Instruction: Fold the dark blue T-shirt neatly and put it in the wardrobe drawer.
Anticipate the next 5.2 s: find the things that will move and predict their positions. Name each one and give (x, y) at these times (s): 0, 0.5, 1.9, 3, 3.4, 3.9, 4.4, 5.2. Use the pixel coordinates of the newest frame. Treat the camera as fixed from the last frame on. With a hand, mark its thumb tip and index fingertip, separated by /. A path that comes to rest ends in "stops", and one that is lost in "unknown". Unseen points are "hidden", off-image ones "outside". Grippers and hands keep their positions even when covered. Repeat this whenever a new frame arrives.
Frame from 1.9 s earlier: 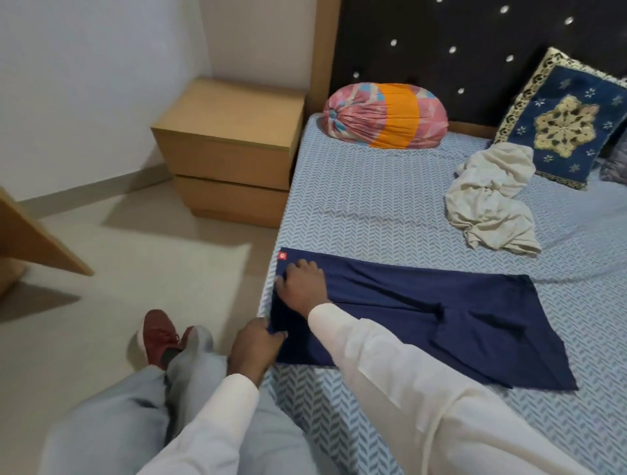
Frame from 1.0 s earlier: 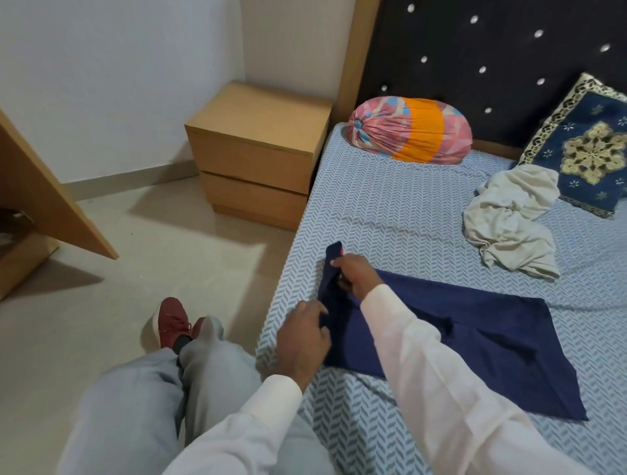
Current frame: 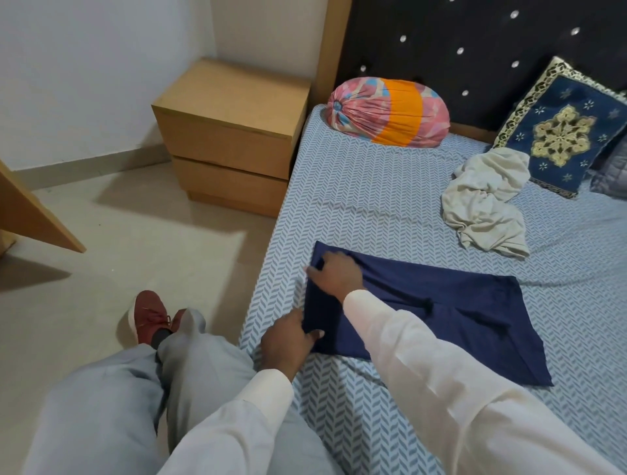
dark blue T-shirt: (431, 309) (410, 307) (405, 320) (413, 320) (415, 318) (411, 320) (405, 320) (348, 322)
left hand: (320, 328)/(306, 324) (287, 312)/(281, 315) (340, 368)/(345, 353) (367, 344)/(364, 346) (376, 344)/(372, 346) (354, 368)/(357, 361) (367, 342)/(340, 331) (333, 334)/(314, 303)
right hand: (308, 269)/(327, 259) (289, 275)/(287, 246) (456, 329)/(456, 294) (408, 388)/(405, 372) (410, 363)/(418, 358) (408, 374)/(412, 383) (460, 369)/(484, 370) (414, 371)/(409, 368)

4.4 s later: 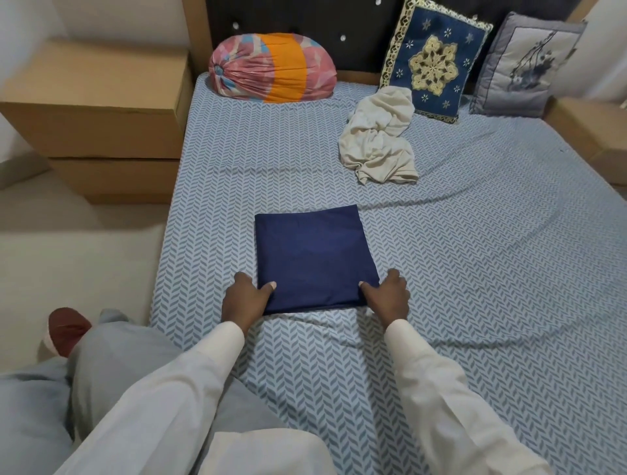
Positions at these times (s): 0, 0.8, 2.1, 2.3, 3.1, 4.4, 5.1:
dark blue T-shirt: (313, 260) (254, 273) (268, 315) (271, 313) (269, 294) stops
left hand: (274, 285)/(251, 284) (235, 286)/(212, 263) (166, 268)/(172, 262) (200, 261)/(196, 265) (237, 347)/(220, 341) (220, 260)/(213, 263) (210, 255)/(210, 262)
right hand: (362, 286)/(384, 281) (318, 297)/(314, 296) (348, 253)/(344, 245) (324, 245)/(335, 249) (309, 330)/(319, 328) (318, 256)/(320, 257) (324, 249)/(326, 252)

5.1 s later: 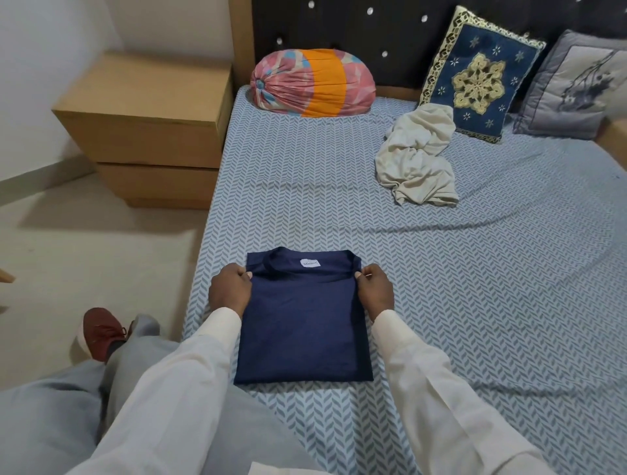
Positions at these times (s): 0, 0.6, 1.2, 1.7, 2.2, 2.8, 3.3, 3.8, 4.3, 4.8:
dark blue T-shirt: (304, 317) (305, 314) (304, 317) (304, 317) (304, 317) (304, 317) (303, 316) (304, 316) (299, 308) (175, 250)
left hand: (245, 273)/(244, 280) (270, 339)/(244, 343) (276, 339)/(269, 308) (293, 330)/(285, 295) (294, 323)/(277, 284) (268, 346)/(239, 335) (261, 317)/(232, 281) (265, 303)/(262, 264) (257, 303)/(256, 252) (131, 259)/(126, 206)
right hand: (359, 273)/(361, 277) (339, 342)/(351, 340) (337, 342)/(346, 319) (327, 292)/(327, 283) (315, 279)/(308, 267) (348, 336)/(367, 331) (341, 316)/(357, 290) (336, 307)/(340, 274) (333, 305)/(334, 254) (226, 250)/(221, 200)

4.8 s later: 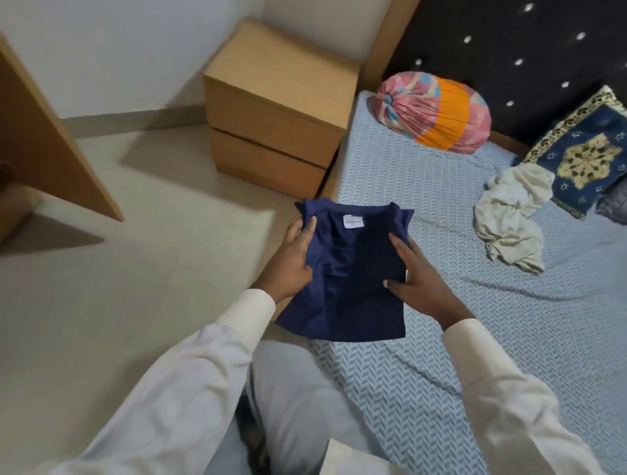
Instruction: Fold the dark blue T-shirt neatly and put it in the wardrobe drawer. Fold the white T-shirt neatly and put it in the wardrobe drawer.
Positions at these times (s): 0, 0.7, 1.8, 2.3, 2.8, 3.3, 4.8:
dark blue T-shirt: (350, 272) outside hidden outside outside outside hidden
right hand: (387, 283)/(391, 236) outside unknown

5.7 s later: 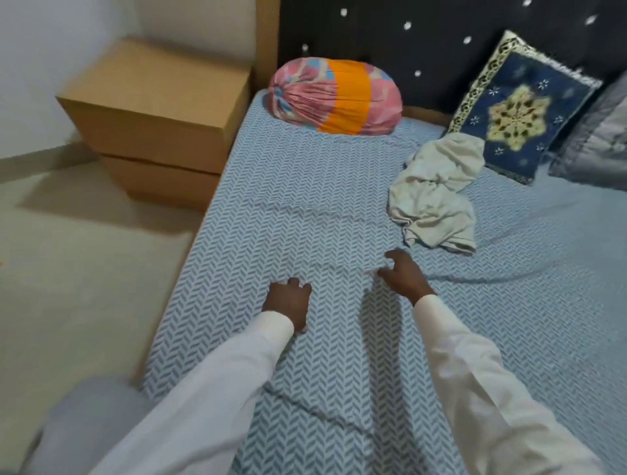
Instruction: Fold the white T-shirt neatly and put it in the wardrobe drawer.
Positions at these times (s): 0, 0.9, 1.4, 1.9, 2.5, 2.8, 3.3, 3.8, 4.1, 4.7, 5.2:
white T-shirt: (435, 191) (387, 223) (262, 343) (209, 373) (245, 375) (267, 332) (217, 353) (218, 329) (216, 302) (275, 294) (331, 353)
left hand: (304, 327)/(305, 285) (281, 305)/(273, 274) (200, 320)/(224, 315) (105, 295)/(131, 313) (268, 397)/(250, 369) (211, 331)/(234, 324) (117, 282)/(142, 274) (94, 275)/(128, 255) outside/(43, 205) (187, 128)/(208, 122) (267, 341)/(274, 320)
right hand: (379, 272)/(386, 256) (323, 284)/(312, 273) (247, 349)/(257, 325) (314, 292)/(297, 284) (303, 298)/(301, 279) (352, 273)/(365, 261) (306, 394)/(296, 362) (353, 294)/(340, 290) (424, 251)/(409, 243) (358, 290)/(339, 274) (370, 417)/(387, 391)

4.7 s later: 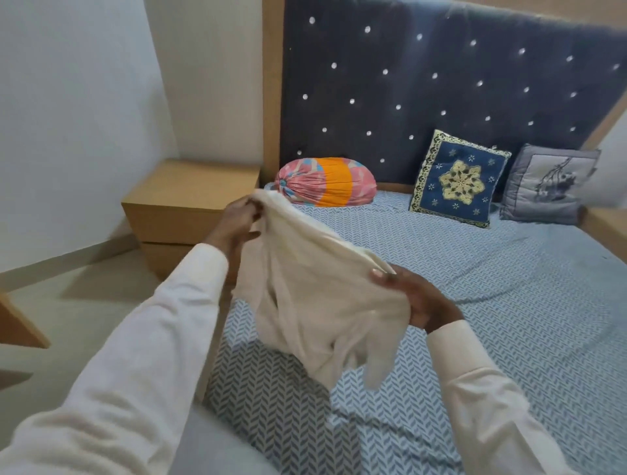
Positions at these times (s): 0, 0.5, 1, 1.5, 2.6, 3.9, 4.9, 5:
white T-shirt: (318, 292) (356, 344) (354, 326) (358, 313) (324, 330) (346, 327) (341, 331) (340, 333)
left hand: (261, 200)/(269, 196) (307, 352)/(309, 338) (308, 338)/(307, 339) (316, 246)/(307, 242) (256, 312)/(258, 319) (310, 355)/(311, 373) (266, 330)/(261, 316) (257, 335)/(245, 319)
right hand: (371, 275)/(357, 274) (398, 399)/(409, 389) (405, 348)/(388, 340) (468, 330)/(451, 330) (331, 314)/(346, 329) (314, 344)/(315, 344) (352, 366)/(352, 331) (374, 364)/(383, 327)

